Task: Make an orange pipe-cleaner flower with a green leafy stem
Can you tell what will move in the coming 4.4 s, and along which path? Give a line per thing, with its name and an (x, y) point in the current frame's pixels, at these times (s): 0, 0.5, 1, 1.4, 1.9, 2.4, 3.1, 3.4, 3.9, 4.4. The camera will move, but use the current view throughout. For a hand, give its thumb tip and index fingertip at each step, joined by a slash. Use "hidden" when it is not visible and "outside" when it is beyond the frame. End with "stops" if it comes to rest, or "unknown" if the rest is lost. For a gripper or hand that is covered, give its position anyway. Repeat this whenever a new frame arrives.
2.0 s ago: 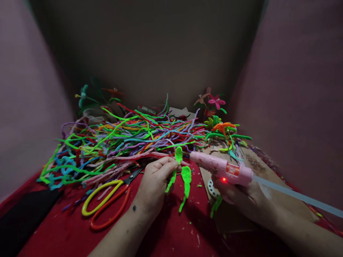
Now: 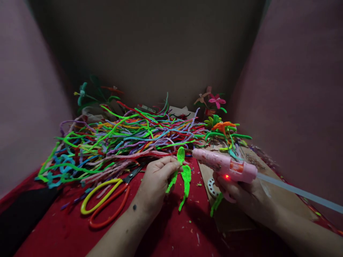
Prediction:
right hand: (220, 178)/(204, 164) (222, 182)/(212, 186) (222, 182)/(212, 185) (223, 180)/(207, 174) (220, 182)/(204, 167) (220, 184)/(202, 162) (224, 190)/(215, 191) (221, 189)/(205, 174) (222, 191)/(205, 175) (219, 189)/(202, 163)

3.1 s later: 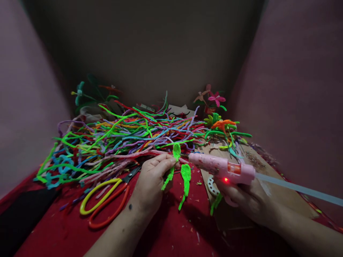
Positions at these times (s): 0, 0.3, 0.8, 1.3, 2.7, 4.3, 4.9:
pink hot glue gun: (224, 168) (225, 170) (225, 169) (224, 170) (227, 168) (294, 192) (294, 192)
green pipe-cleaner leaf: (217, 201) (217, 201) (217, 201) (217, 201) (217, 201) (221, 196) (225, 196)
left hand: (177, 160)/(175, 170) (176, 160)/(174, 170) (177, 160)/(174, 172) (176, 159)/(176, 170) (176, 161)/(176, 170) (181, 167)/(181, 176) (183, 167)/(182, 176)
right hand: (224, 188)/(214, 190) (221, 188)/(205, 173) (222, 190)/(205, 174) (218, 188)/(201, 162) (220, 183)/(204, 170) (238, 190)/(225, 187) (225, 183)/(226, 188)

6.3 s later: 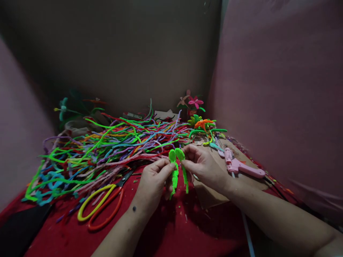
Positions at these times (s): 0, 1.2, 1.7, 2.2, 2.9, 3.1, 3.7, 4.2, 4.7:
green pipe-cleaner leaf: (182, 162) (179, 163) (178, 163) (177, 161) (178, 162) (177, 164) (179, 170) (180, 170) (183, 163)
left hand: (176, 164)/(175, 173) (177, 164)/(177, 172) (177, 164)/(178, 173) (178, 164)/(179, 166) (174, 160)/(167, 157) (169, 159)/(166, 154) (171, 165)/(171, 166) (171, 164)/(172, 162) (176, 168)/(176, 163)
right hand: (182, 163)/(181, 160) (176, 164)/(179, 160) (175, 163)/(176, 163) (175, 160)/(170, 165) (177, 166)/(171, 168) (177, 168)/(175, 176) (177, 173)/(180, 181) (178, 173)/(180, 181) (189, 165)/(182, 164)

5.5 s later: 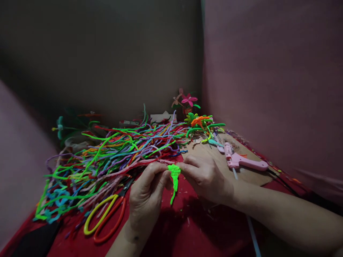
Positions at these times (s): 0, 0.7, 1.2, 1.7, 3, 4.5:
green pipe-cleaner leaf: (173, 169) (176, 163) (173, 168) (173, 169) (174, 171) (183, 154)
green pipe-cleaner leaf: (177, 170) (179, 164) (177, 170) (177, 170) (177, 172) (186, 156)
green pipe-cleaner leaf: (175, 183) (175, 183) (175, 183) (175, 183) (175, 183) (167, 167)
left hand: (169, 176)/(170, 174) (165, 166)/(163, 165) (173, 170)/(171, 174) (172, 169)/(166, 163) (169, 169)/(163, 163) (171, 171)/(163, 176)
right hand: (184, 171)/(176, 171) (176, 167)/(180, 174) (175, 175)/(182, 183) (175, 176)/(178, 182) (177, 176)/(176, 181) (182, 157)/(183, 162)

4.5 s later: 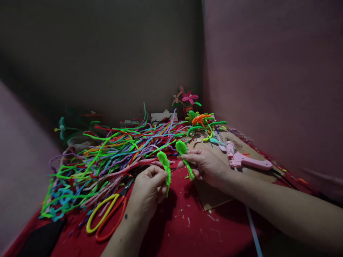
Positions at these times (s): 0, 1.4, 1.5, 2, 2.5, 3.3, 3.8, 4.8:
green pipe-cleaner leaf: (183, 154) (179, 159) (181, 161) (179, 165) (176, 167) (173, 170) (170, 174) (180, 160)
green pipe-cleaner leaf: (185, 156) (181, 161) (183, 163) (181, 166) (178, 168) (176, 171) (173, 174) (183, 161)
green pipe-cleaner leaf: (166, 167) (173, 168) (175, 168) (175, 168) (173, 168) (170, 171) (167, 174) (179, 161)
left hand: (170, 171)/(163, 177) (183, 176)/(178, 180) (184, 177)/(180, 179) (179, 177)/(181, 176) (171, 179)/(174, 182) (174, 175)/(166, 161) (173, 180)/(173, 169) (185, 176)/(186, 183)
right hand: (181, 157)/(183, 162) (178, 161)/(172, 164) (178, 162)/(172, 166) (176, 169)/(171, 180) (176, 182)/(166, 180) (178, 179)/(173, 184) (177, 182)/(172, 184) (176, 169)/(166, 167)

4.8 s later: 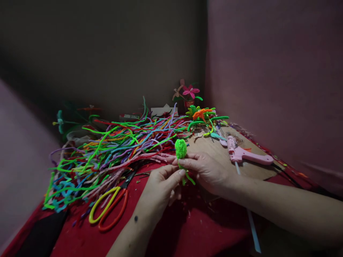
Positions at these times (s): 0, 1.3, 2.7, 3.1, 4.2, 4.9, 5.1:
green pipe-cleaner leaf: (181, 154) (192, 141) (190, 142) (190, 143) (182, 161) (193, 141) (193, 142)
green pipe-cleaner leaf: (183, 155) (195, 141) (193, 142) (192, 143) (184, 161) (195, 141) (195, 142)
green pipe-cleaner leaf: (180, 154) (191, 141) (188, 143) (188, 144) (181, 162) (192, 142) (191, 143)
thin dark green stem wire: hidden (150, 176) (153, 156) (156, 158) (175, 172) (171, 174) (171, 173)
left hand: (186, 169)/(186, 176) (142, 164)/(144, 162) (156, 165)/(158, 161) (160, 165)/(161, 162) (183, 177)/(180, 180) (163, 168)/(158, 161) (173, 173)/(170, 158)
right hand: (177, 163)/(167, 160) (189, 147)/(182, 148) (188, 148)/(182, 149) (187, 149)/(181, 151) (183, 167)/(175, 168) (191, 144)/(188, 144) (189, 146)/(186, 146)

